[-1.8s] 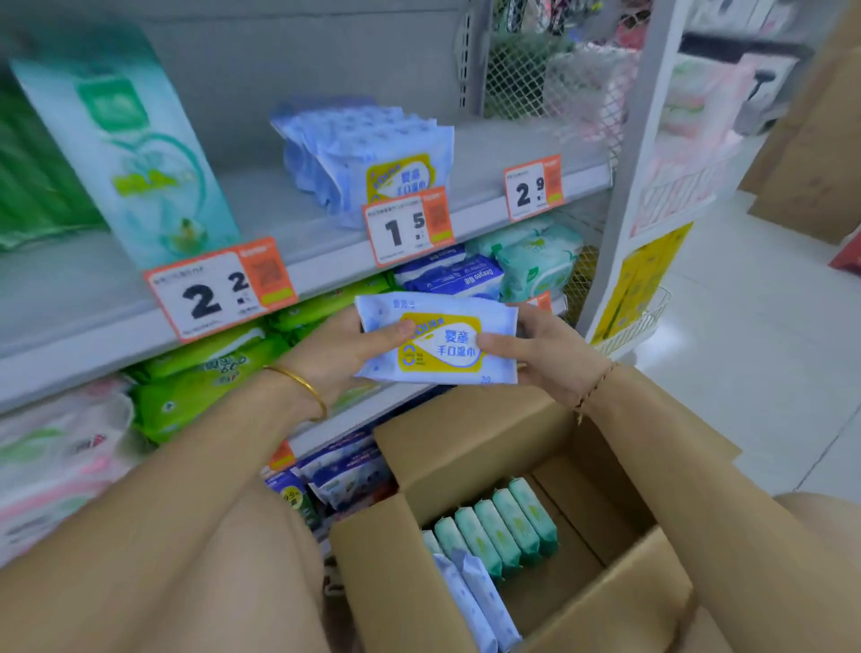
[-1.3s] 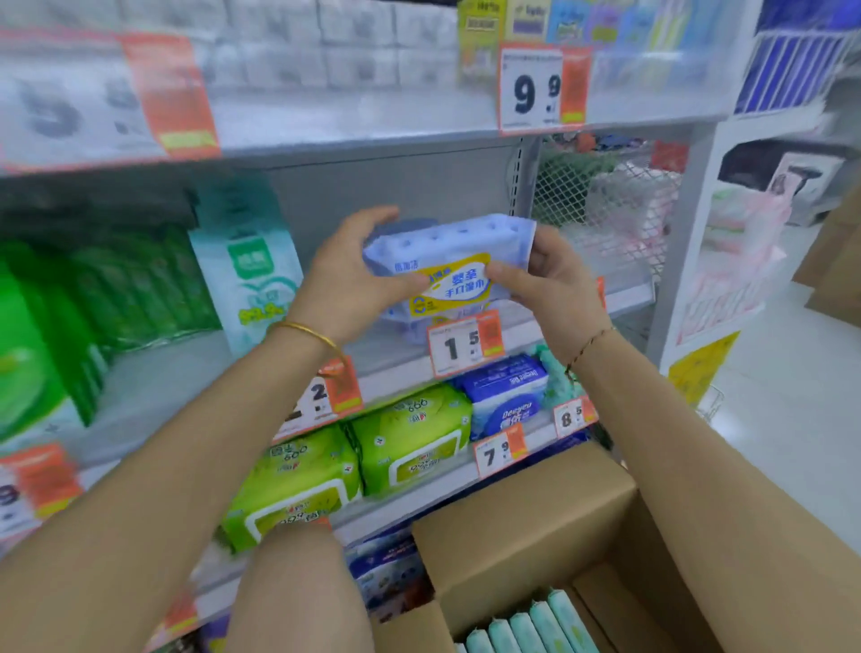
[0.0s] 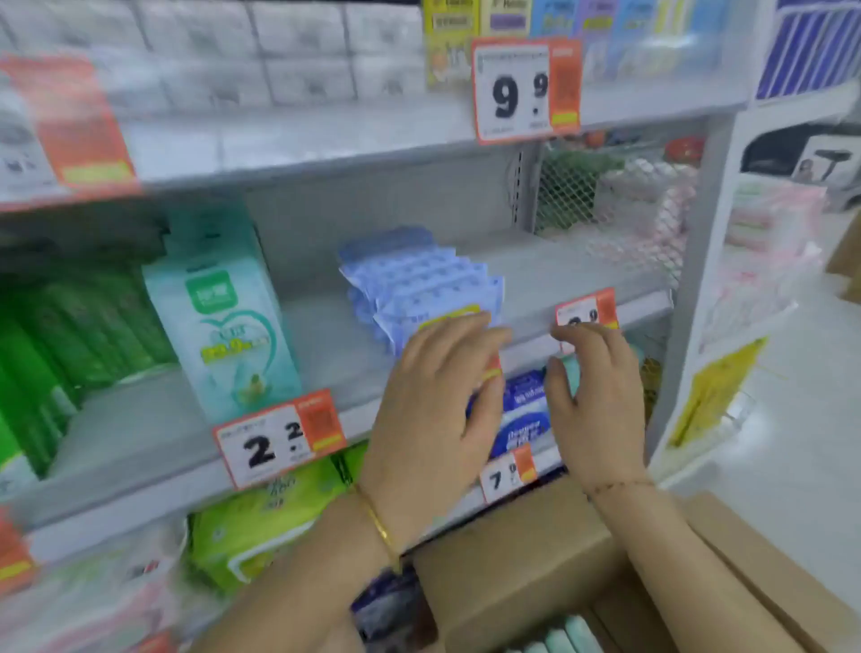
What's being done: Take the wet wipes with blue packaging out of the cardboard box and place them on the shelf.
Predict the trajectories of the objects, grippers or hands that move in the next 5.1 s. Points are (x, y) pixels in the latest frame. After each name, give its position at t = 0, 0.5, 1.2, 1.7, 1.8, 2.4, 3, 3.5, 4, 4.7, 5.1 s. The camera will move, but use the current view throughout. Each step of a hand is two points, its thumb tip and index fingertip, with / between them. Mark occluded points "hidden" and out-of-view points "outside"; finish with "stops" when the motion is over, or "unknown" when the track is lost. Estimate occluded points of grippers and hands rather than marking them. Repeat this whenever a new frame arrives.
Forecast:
blue wet wipes pack: hidden outside (576, 618) (514, 394) (494, 345) (452, 296) (439, 303) (436, 289) stops
blue wet wipes pack: outside outside outside outside outside outside outside outside outside (541, 644) (532, 601)
left hand: (501, 376)/(512, 333) outside/(534, 644) outside/(559, 608) (502, 417)/(477, 374) (483, 364)/(449, 339) (436, 299)/(389, 269) (419, 321)/(375, 292) (500, 541)/(494, 501) (504, 641)/(510, 607) outside/(544, 596) (529, 588)/(539, 565)
right hand: (558, 355)/(553, 332) outside (589, 592)/(592, 591) (537, 398)/(552, 371) (512, 349)/(536, 322) (468, 297)/(489, 283) (457, 307)/(486, 296) (530, 522)/(523, 504) outside (541, 606)/(531, 613) (570, 559)/(563, 561)

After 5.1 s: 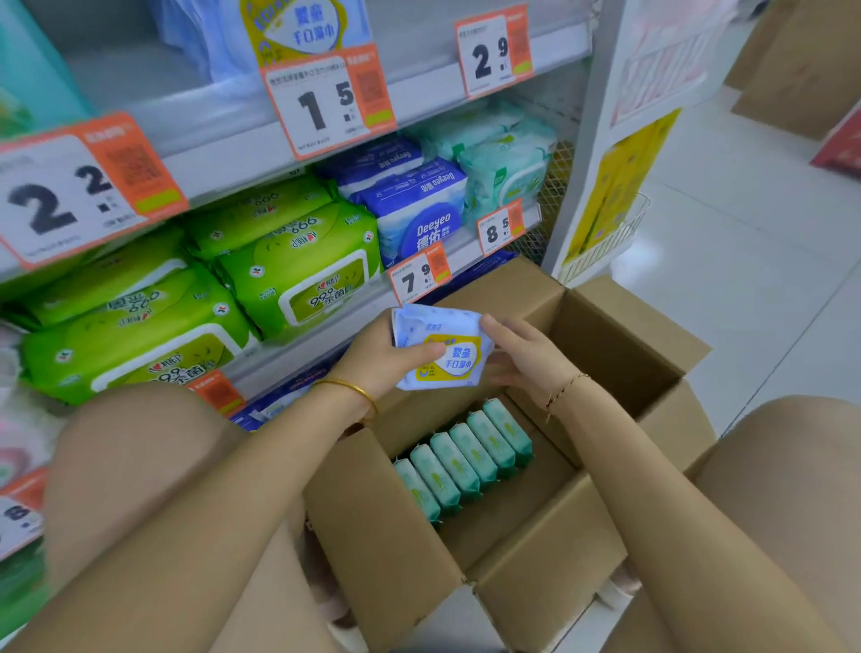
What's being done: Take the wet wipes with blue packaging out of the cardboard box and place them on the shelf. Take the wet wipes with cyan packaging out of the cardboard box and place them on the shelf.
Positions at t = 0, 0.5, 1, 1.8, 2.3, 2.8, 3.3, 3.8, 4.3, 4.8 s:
blue wet wipes pack: (440, 347) (434, 318) outside outside (294, 12) (294, 32) stops
cyan wet wipes pack: (509, 429) (509, 429) (509, 429) (509, 429) (509, 429) (509, 429) (505, 409) (515, 407) (539, 399) (488, 302)
left hand: (439, 346)/(448, 327) (408, 290)/(426, 288) outside outside (250, 26)/outside (414, 304)/(425, 258) (481, 368)/(482, 354) (487, 371)/(485, 360) (507, 375)/(502, 343) (489, 295)/(462, 273)
right hand: (479, 319)/(473, 326) (470, 311)/(463, 289) (385, 12)/outside outside (355, 6)/outside (481, 268)/(480, 226) (519, 422)/(506, 401) (525, 434)/(514, 418) (529, 377)/(530, 380) (548, 239)/(527, 233)

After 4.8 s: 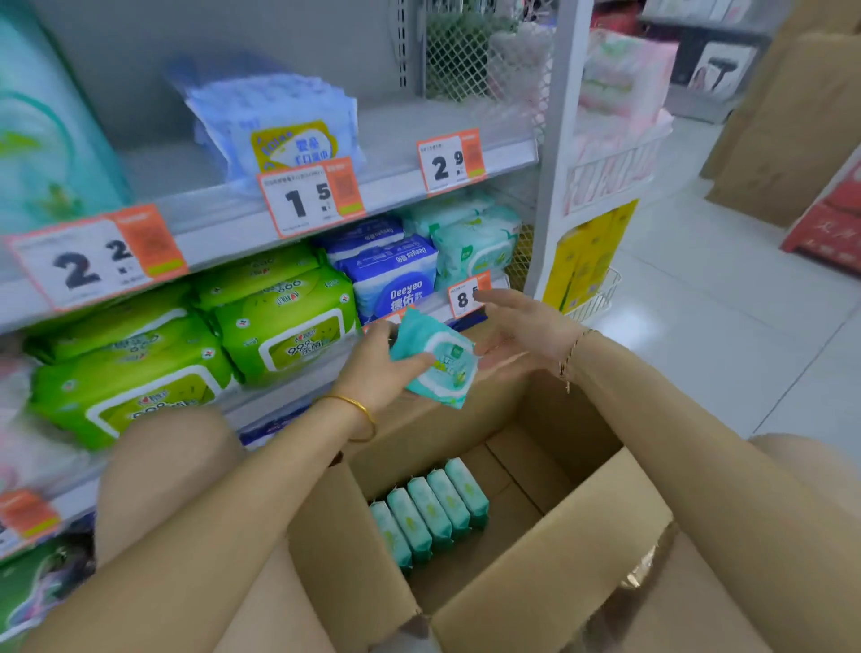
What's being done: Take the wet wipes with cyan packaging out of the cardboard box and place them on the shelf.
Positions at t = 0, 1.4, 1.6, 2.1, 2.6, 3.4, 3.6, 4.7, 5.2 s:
cyan wet wipes pack: (435, 358) (441, 111) (435, 121) stops
cyan wet wipes pack: (467, 491) (467, 491) (467, 491) (467, 491) (476, 468) (483, 392) (457, 347) outside (423, 82)
left hand: (432, 352)/(413, 332) (420, 115)/(397, 89) (428, 124)/(407, 67) (457, 399)/(466, 381) (448, 396)/(449, 382) (481, 405)/(475, 369) (453, 342)/(444, 328) (390, 2)/outside (398, 89)/(402, 88)
right hand: (483, 308)/(470, 302) (469, 105)/(476, 76) (497, 115)/(508, 77) (490, 421)/(488, 405) (487, 494)/(473, 479) (497, 349)/(475, 381) (512, 304)/(507, 313) (457, 73)/(465, 32) (446, 108)/(473, 49)

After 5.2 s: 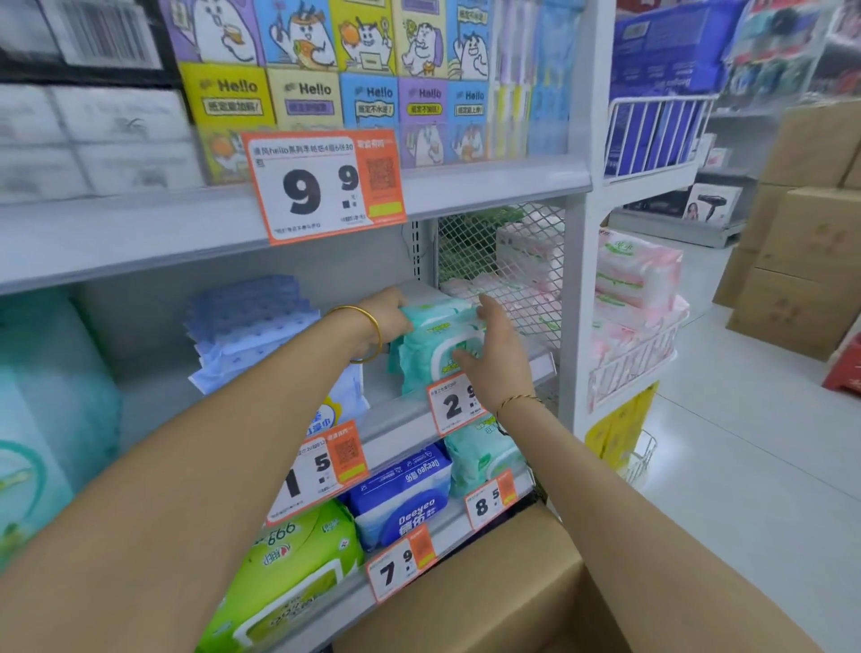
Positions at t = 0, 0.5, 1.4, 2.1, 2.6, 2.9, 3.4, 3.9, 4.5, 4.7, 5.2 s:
cyan wet wipes pack: outside outside outside outside outside (464, 580) (449, 395) (399, 272) (421, 301) (412, 305) (412, 305)
left hand: (408, 327)/(412, 322) (474, 505)/(497, 462) outside outside outside/(464, 623) (454, 602)/(452, 556) (436, 397)/(428, 334) (386, 278)/(362, 252) (392, 325)/(408, 318) (388, 307)/(399, 273) (438, 630)/(463, 611)
right hand: (457, 349)/(482, 294) (521, 460)/(533, 415) outside outside (541, 603)/(533, 594) (495, 582)/(486, 559) (476, 399)/(480, 352) (423, 328)/(446, 302) (426, 330)/(451, 304) (452, 331)/(477, 297) (507, 650)/(498, 612)

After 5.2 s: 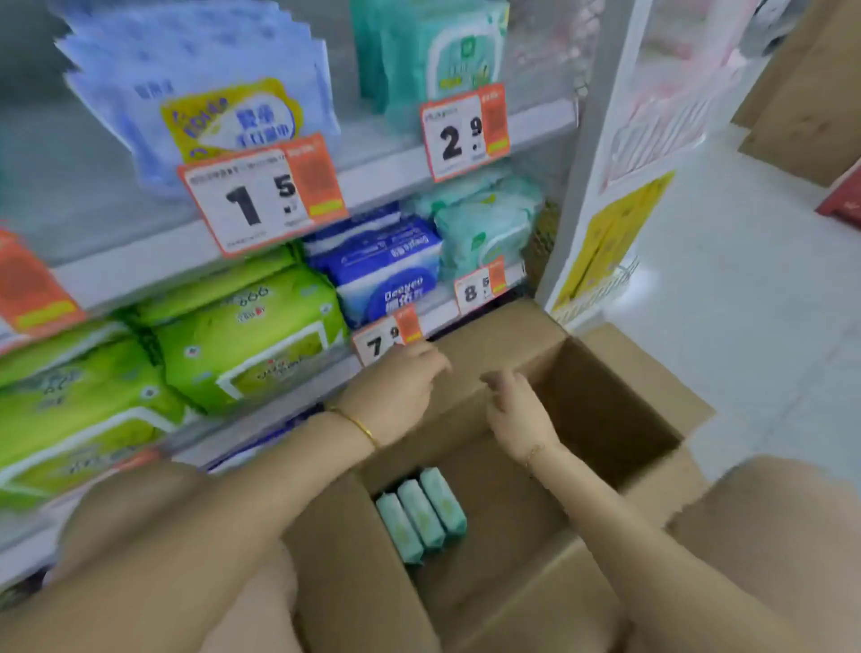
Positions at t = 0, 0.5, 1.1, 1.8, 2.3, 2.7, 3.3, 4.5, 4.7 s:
cyan wet wipes pack: (444, 502) (440, 492) (468, 505) (472, 398) (456, 332) outside outside outside outside
left hand: (430, 380)/(454, 366) (409, 435)/(419, 418) (429, 457)/(436, 431) (471, 404)/(462, 384) (443, 342)/(446, 306) outside outside (453, 404)/(469, 383) (416, 482)/(430, 467)
right hand: (491, 402)/(484, 377) (453, 538)/(440, 517) (458, 479)/(467, 487) (521, 375)/(506, 376) (490, 329)/(489, 304) outside outside (511, 374)/(499, 352) (465, 485)/(451, 463)

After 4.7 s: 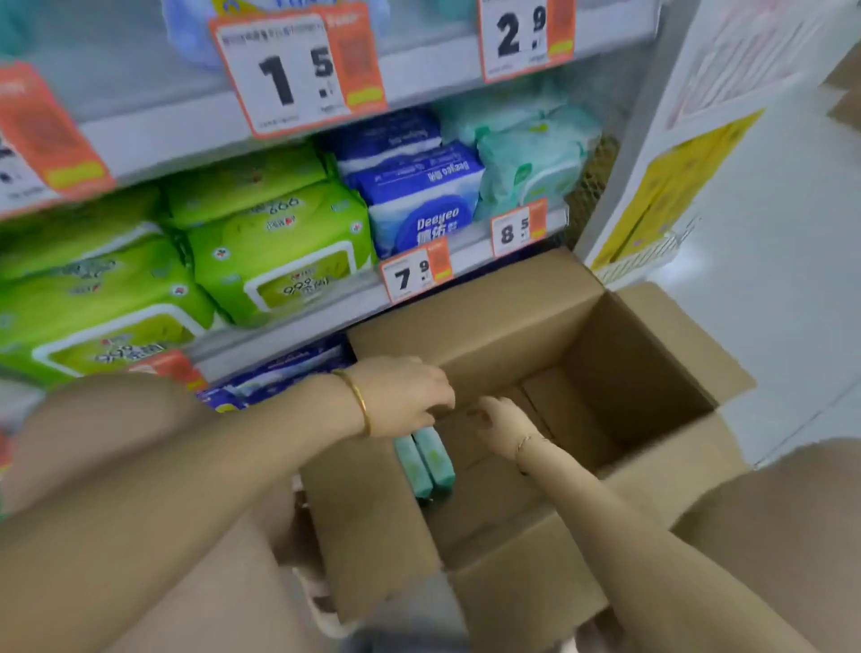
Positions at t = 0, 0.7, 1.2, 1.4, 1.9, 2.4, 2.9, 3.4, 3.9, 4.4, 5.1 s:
cyan wet wipes pack: (435, 458) (437, 444) (485, 424) (516, 386) (520, 193) outside outside outside outside hidden hidden
left hand: (433, 410)/(448, 400) (429, 391)/(432, 381) (468, 438)/(473, 391) (506, 412)/(500, 364) (509, 197)/(510, 178) outside outside outside (493, 263)/(526, 241) (419, 354)/(432, 348) (409, 350)/(426, 343)
right hand: (480, 426)/(468, 405) (430, 494)/(429, 470) (499, 382)/(480, 413) (548, 328)/(504, 361) (558, 204)/(541, 195) outside outside outside (553, 234)/(548, 205) (426, 476)/(404, 457) (423, 473)/(426, 457)

